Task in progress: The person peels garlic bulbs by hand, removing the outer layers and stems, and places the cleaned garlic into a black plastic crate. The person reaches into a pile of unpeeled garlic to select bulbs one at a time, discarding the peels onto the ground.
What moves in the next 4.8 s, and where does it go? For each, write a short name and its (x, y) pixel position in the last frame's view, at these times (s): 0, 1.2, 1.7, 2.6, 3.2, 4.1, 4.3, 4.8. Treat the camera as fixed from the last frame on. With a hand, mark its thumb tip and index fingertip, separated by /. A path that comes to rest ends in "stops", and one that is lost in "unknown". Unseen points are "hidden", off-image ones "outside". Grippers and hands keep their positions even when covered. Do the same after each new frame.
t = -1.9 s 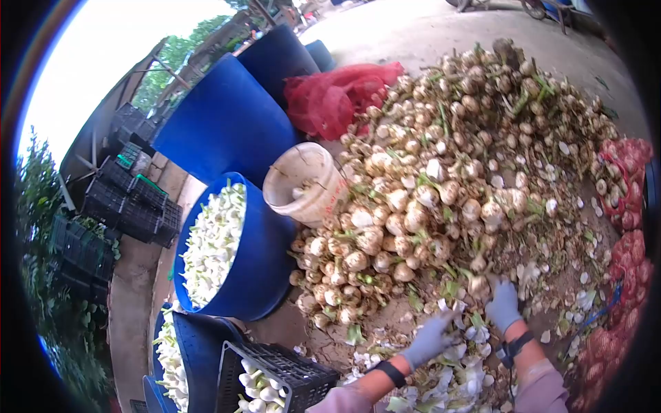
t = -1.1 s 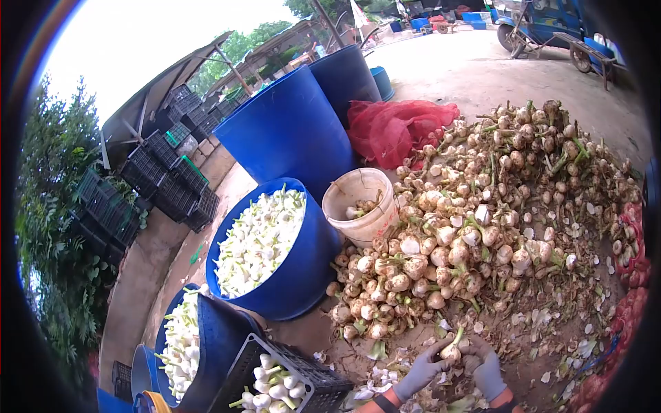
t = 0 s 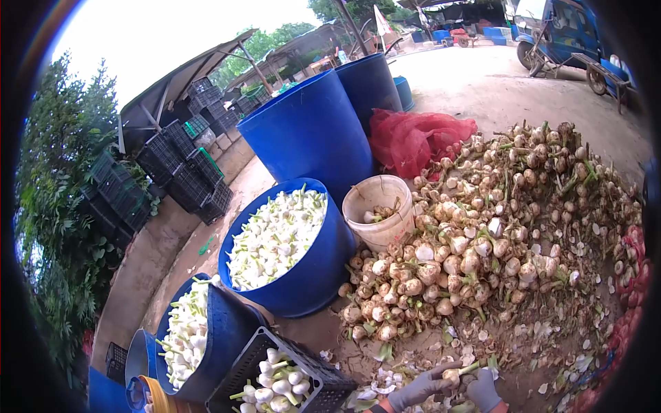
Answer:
small garlic bulb with green stem: (452, 376) (445, 375) (442, 384) (338, 285) hidden hidden hidden hidden
small garlic bulb: hidden (504, 318) (504, 318) (507, 311) (466, 360) (459, 366) (455, 369) (452, 369)
left hand: (452, 378)/(461, 363) (457, 373)/(454, 360) (448, 369)/(451, 374) (382, 311)/(392, 295) (462, 371)/(464, 357) (459, 374)/(456, 355) (452, 367)/(456, 373) (455, 376)/(455, 365)
right hand: (462, 378)/(461, 381) (458, 376)/(457, 373) (466, 382)/(469, 382) (507, 327)/(502, 317) (469, 361)/(466, 370) (461, 372)/(462, 375) (459, 377)/(460, 378) (455, 387)/(458, 381)

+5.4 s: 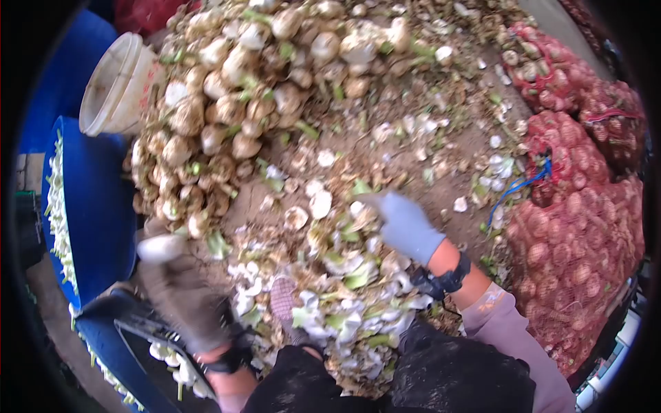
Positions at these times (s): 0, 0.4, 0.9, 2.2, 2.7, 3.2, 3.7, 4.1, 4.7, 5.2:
large garlic bulb with green stem: (357, 47) (354, 52) (323, 242) (298, 247) (308, 254) (315, 248) (287, 260) (219, 275) (159, 349) (159, 349)
tan garlic bulb with stem: (324, 46) (324, 46) (324, 46) (324, 46) (324, 46) (324, 46) (324, 46) (324, 46) (310, 237) (309, 244)
left hand: (153, 267)/(156, 235) (242, 195)/(247, 173) (334, 256)/(315, 208) (257, 255)/(294, 228) (315, 262)/(303, 235) (261, 241)/(282, 217) (245, 241)/(273, 231) (195, 280)/(197, 260) (317, 256)/(300, 215) (321, 262)/(300, 226)
right hand: (389, 218)/(369, 200) (360, 56)/(357, 36) (331, 226)/(340, 216) (314, 245)/(317, 221) (322, 264)/(316, 251) (339, 239)/(333, 233) (355, 262)/(357, 248) (356, 255)/(338, 237) (320, 218)/(317, 208) (319, 240)/(322, 252)

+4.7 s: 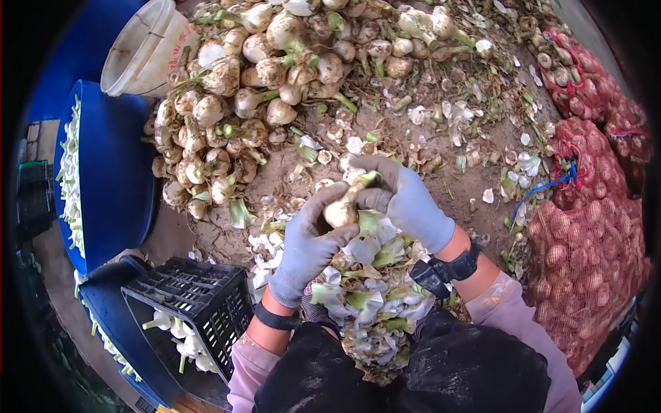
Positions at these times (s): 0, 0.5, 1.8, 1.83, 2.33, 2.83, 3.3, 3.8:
tan garlic bulb with stem: (341, 211) (339, 219) (329, 222) (327, 221) (332, 215) (344, 247) (316, 229) hidden
left hand: (354, 229)/(340, 184) (355, 236)/(337, 196) (318, 227)/(333, 193) (315, 221)/(330, 189) (341, 226)/(328, 193) (338, 231)/(351, 227) (291, 208)/(313, 207) (154, 166)/(164, 138)
right hand: (361, 189)/(358, 179) (357, 212)/(357, 225) (364, 229)/(359, 210) (365, 230)/(359, 206) (347, 239)/(340, 225) (392, 207)/(392, 195) (351, 281)/(341, 269) (415, 82)/(404, 66)

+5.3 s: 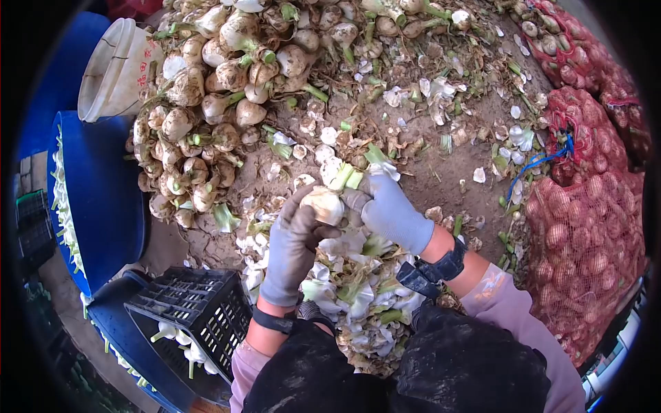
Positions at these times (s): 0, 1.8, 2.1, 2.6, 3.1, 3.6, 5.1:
brownish garlic bulb: (323, 205) (279, 207) (54, 223) hidden hidden hidden hidden
large pale garlic bulb: (381, 0) (381, 0) (381, 0) (313, 138) (322, 223) (318, 218) (133, 337)
left hand: (308, 207)/(319, 184) (257, 197)/(283, 181) (69, 255)/(68, 194) (309, 184)/(267, 130) (349, 249)/(318, 190) (335, 244)/(309, 189) (118, 338)/(116, 331)
right hand: (338, 194)/(344, 199) (343, 215)/(342, 207) (353, 139)/(350, 117) (355, 127)/(340, 109) (340, 206)/(341, 214) (343, 209)/(336, 194) (355, 176)/(345, 152)

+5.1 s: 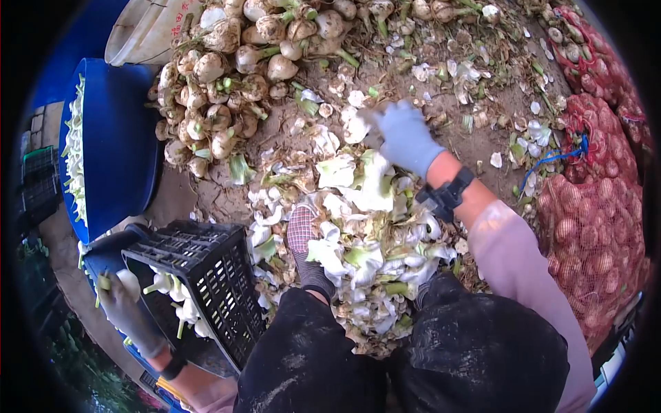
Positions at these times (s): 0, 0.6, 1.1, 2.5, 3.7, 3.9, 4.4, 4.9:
large pale garlic bulb: (125, 286) (163, 283) stops
small tan garlic bulb: hidden hidden hidden hidden (317, 83) (322, 98) (315, 118) (283, 120)
heap of garlic peels: (367, 237) (369, 306) hidden hidden hidden hidden hidden hidden
left hand: (108, 280)/(108, 274) (402, 278)/(404, 248) (347, 319)/(344, 312) (312, 257)/(309, 250) (338, 84)/(319, 69) (349, 92)/(324, 66) (325, 132)/(300, 99) (282, 120)/(279, 101)
right hand: (378, 138)/(371, 114) (382, 220)/(364, 220) (472, 241)/(467, 234) (521, 71)/(519, 54) (376, 69)/(361, 65) (343, 84)/(342, 103) (319, 103)/(331, 119) (310, 113)/(324, 113)

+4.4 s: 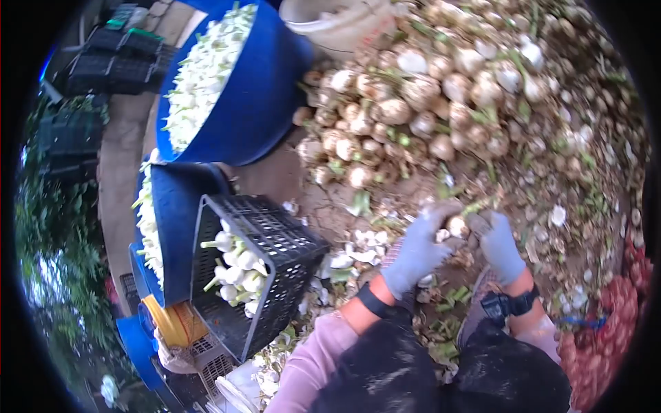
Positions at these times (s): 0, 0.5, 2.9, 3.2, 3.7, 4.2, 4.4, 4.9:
small tan garlic bulb: (459, 225) (437, 212) (243, 96) hidden hidden hidden hidden hidden
round tan garlic bulb: (578, 173) (578, 173) (578, 173) (578, 173) (578, 173) (578, 173) (578, 173) (527, 204)
left hand: (459, 240)/(459, 208) (442, 218)/(444, 198) (257, 144)/(282, 96) (361, 172)/(371, 147) (441, 173)/(446, 165) (466, 200)/(467, 196) (483, 215)/(481, 212) (487, 222)/(479, 199)
right hand: (467, 215)/(466, 230) (456, 218)/(463, 222) (512, 213)/(510, 203) (561, 252)/(565, 246) (601, 168)/(601, 162) (537, 317)/(539, 310) (524, 334)/(522, 334) (532, 220)/(530, 207)

